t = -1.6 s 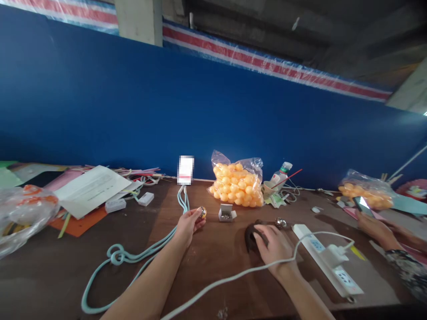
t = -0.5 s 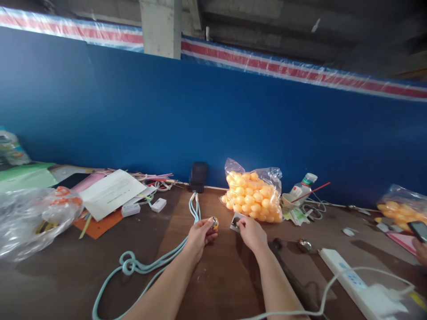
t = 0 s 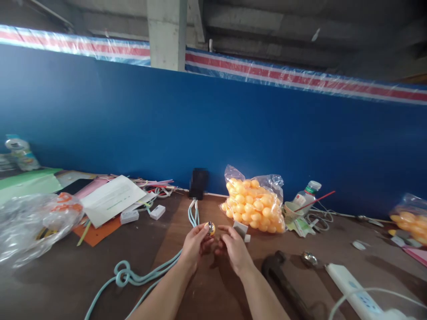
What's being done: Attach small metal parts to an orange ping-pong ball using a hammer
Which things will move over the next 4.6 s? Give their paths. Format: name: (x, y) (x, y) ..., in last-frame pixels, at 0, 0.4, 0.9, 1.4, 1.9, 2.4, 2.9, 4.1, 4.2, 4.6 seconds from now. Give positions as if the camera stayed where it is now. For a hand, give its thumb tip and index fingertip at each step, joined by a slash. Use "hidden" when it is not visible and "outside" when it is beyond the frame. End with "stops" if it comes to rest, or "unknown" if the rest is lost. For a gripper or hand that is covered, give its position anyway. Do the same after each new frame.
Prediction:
orange ping-pong ball with metal studs: (211, 228) (207, 217) (210, 201) (214, 197) (215, 192) (213, 196) (204, 212) (208, 228) stops
left hand: (209, 227)/(210, 226) (207, 213)/(200, 209) (211, 199)/(193, 189) (216, 194)/(197, 187) (216, 189)/(199, 183) (213, 195)/(202, 190) (204, 207)/(201, 207) (205, 225)/(206, 226) stops
right hand: (222, 235)/(219, 228) (210, 242)/(205, 239) (209, 246)/(200, 244) (207, 244)/(200, 244) (209, 244)/(201, 243) (208, 244)/(200, 243) (209, 240)/(208, 238) (225, 229)/(223, 224) (225, 229)/(223, 224) (227, 228)/(227, 227)

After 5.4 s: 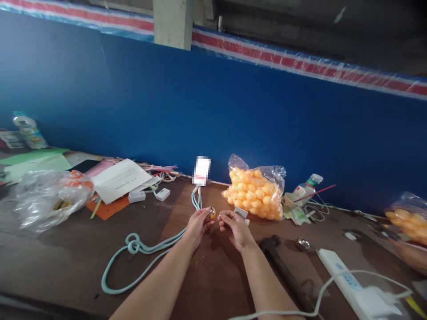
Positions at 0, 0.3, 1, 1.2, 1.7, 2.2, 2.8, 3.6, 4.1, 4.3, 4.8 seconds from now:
right hand: (223, 215)/(222, 214) (218, 218)/(218, 218) (217, 217)/(218, 219) (217, 217)/(218, 219) (217, 217)/(217, 219) (218, 217)/(217, 219) (218, 216)/(219, 218) (218, 217)/(217, 219) stops

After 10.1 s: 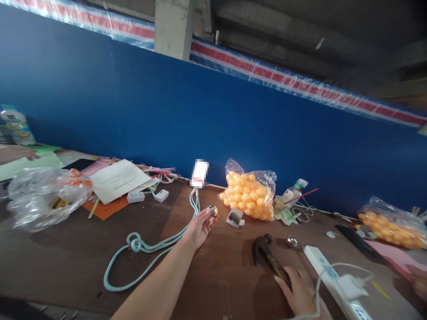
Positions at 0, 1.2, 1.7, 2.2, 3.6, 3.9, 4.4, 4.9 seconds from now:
claw hammer: (272, 260) (231, 233) (231, 234) (232, 234) stops
right hand: (279, 274)/(282, 273) (234, 249)/(232, 255) (234, 249)/(232, 254) (235, 252)/(234, 257) (234, 252)/(233, 258) (234, 252)/(233, 258) (235, 253)/(235, 263) (234, 254)/(233, 263)

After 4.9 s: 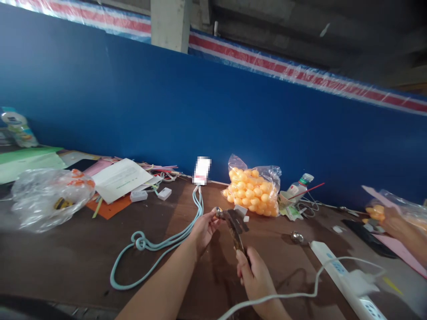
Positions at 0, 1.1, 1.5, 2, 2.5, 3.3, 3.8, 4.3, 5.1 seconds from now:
claw hammer: (237, 235) (264, 247) (274, 252) (287, 240) stops
left hand: (216, 210)/(217, 211) (213, 208)/(214, 209) (213, 209)/(213, 210) (216, 210)/(219, 211) (217, 209)/(218, 207) (222, 215)/(222, 206) (224, 216)/(224, 207) (225, 218)/(223, 208) (227, 221)/(224, 210)
right hand: (240, 251)/(238, 260) (274, 262)/(275, 257) (284, 266)/(286, 261) (257, 238)/(256, 229) (227, 211)/(221, 206) (225, 214)/(222, 207) (228, 215)/(225, 208) stops

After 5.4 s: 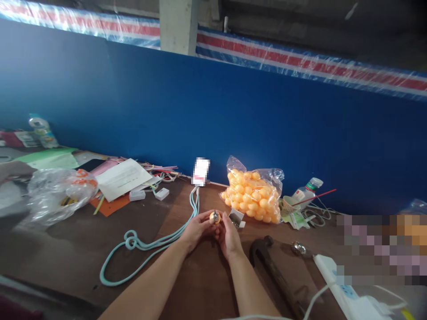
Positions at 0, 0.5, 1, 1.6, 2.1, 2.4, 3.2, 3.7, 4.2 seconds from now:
left hand: (216, 220)/(219, 212) (214, 220)/(218, 214) (210, 215)/(212, 211) (211, 215)/(212, 211) (212, 215)/(213, 212) (212, 215)/(212, 211) stops
right hand: (225, 214)/(216, 212) (219, 218)/(216, 213) (228, 214)/(227, 208) (234, 217)/(232, 220) (234, 218)/(231, 218) (237, 217)/(234, 217) (241, 214)/(238, 212) (233, 208)/(234, 208) (217, 217)/(216, 216)

